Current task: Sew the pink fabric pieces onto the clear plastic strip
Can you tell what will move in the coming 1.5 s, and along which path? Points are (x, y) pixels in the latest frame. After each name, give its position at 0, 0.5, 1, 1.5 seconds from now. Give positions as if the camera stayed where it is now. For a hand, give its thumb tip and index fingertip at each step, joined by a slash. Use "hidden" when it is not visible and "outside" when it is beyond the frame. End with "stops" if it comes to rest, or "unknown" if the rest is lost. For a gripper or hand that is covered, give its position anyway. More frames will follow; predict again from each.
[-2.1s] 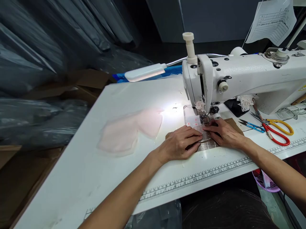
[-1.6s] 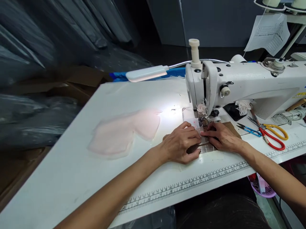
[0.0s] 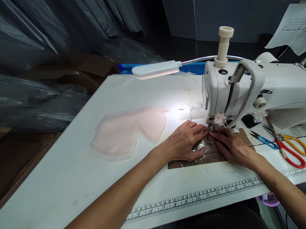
sheer pink fabric piece: (200, 122) (197, 117) (195, 114) (196, 108)
left hand: (205, 146)/(210, 134) (206, 144)/(209, 132) (207, 138)/(208, 125) (202, 114)/(202, 112)
right hand: (217, 141)/(208, 135) (225, 124)/(223, 134) (223, 128)/(223, 132) (224, 136)/(220, 136)

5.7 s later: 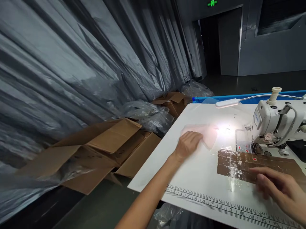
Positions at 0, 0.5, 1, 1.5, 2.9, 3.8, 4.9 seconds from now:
sheer pink fabric piece: (192, 135) (257, 201) (255, 161) (252, 162) (242, 161) (244, 160) (245, 160)
left hand: (199, 135)/(202, 137) (259, 188)/(272, 172) (242, 146)/(245, 141) (248, 152)/(252, 150) (243, 154)/(232, 140) (244, 154)/(233, 141) (245, 149)/(243, 148)
right hand: (257, 174)/(248, 173) (247, 186)/(245, 188) (264, 157)/(265, 158) (270, 168)/(268, 155) (257, 159)/(248, 153) (260, 162)/(250, 157) (264, 169)/(251, 166)

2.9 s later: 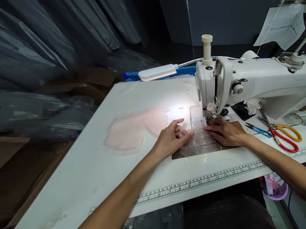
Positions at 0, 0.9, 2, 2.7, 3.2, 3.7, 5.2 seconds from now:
sheer pink fabric piece: (197, 139) (198, 138) (199, 137) (203, 131) (202, 130) stops
left hand: (196, 133)/(185, 120) (196, 133)/(186, 121) (197, 127)/(196, 126) (207, 132)/(207, 122) (206, 132)/(206, 123) (206, 133)/(207, 124) (205, 137)/(206, 133)
right hand: (211, 132)/(202, 129) (213, 134)/(204, 133) (216, 139)/(206, 140) (216, 136)/(206, 136) (215, 136)/(206, 135) stops

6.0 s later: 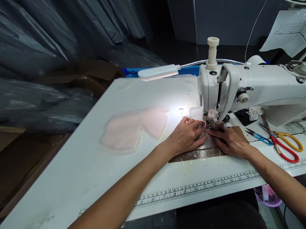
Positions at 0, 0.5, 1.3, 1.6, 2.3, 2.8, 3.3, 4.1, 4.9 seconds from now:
sheer pink fabric piece: (200, 127) (204, 132) (205, 135) (204, 136) (205, 134) (201, 129) (199, 124) (197, 118) (194, 115)
left hand: (206, 136)/(205, 128) (205, 145)/(208, 141) (204, 141)/(208, 142) (205, 140)/(207, 143) (204, 149)/(203, 148) (204, 148)/(206, 141) (203, 145)/(206, 134) (204, 141)/(203, 129) (206, 138)/(206, 125)
right hand: (215, 138)/(206, 133) (221, 130)/(212, 129) (217, 137)/(207, 133) (217, 137)/(207, 132) (217, 139)/(207, 134) (215, 138)/(205, 133) (214, 139)/(205, 134) (220, 126)/(222, 133) (222, 125)/(220, 126)

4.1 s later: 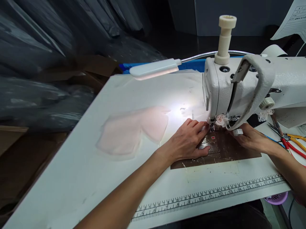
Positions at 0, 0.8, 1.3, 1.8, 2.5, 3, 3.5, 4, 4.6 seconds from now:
sheer pink fabric piece: (201, 119) (198, 115) (197, 99) hidden hidden hidden hidden hidden hidden
sheer pink fabric piece: hidden hidden hidden hidden hidden hidden (126, 136) (118, 136) (215, 170)
left hand: (210, 145)/(208, 131) (211, 141)/(211, 126) (204, 112)/(202, 110) unknown
right hand: (228, 129)/(229, 136) (229, 127)/(227, 128) (230, 129)/(227, 133) (228, 131)/(222, 132) (228, 130)/(223, 133) (228, 130)/(223, 132) (227, 132)/(222, 131) (229, 134)/(222, 132) (224, 192)/(210, 169)

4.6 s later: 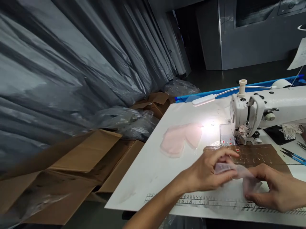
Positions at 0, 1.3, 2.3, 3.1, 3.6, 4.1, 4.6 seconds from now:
sheer pink fabric piece: (239, 174) (226, 154) (227, 154) (228, 154) (231, 150) stops
left hand: (237, 175)/(239, 159) (223, 148)/(220, 139) (226, 150)/(219, 141) (234, 151)/(234, 148) (234, 145)/(234, 139) (234, 148)/(236, 141) (235, 148)/(235, 141)
right hand: (248, 193)/(235, 174) (241, 155)/(231, 151) (245, 155)/(235, 153) (247, 163)/(236, 162) (245, 156)/(235, 151) stops

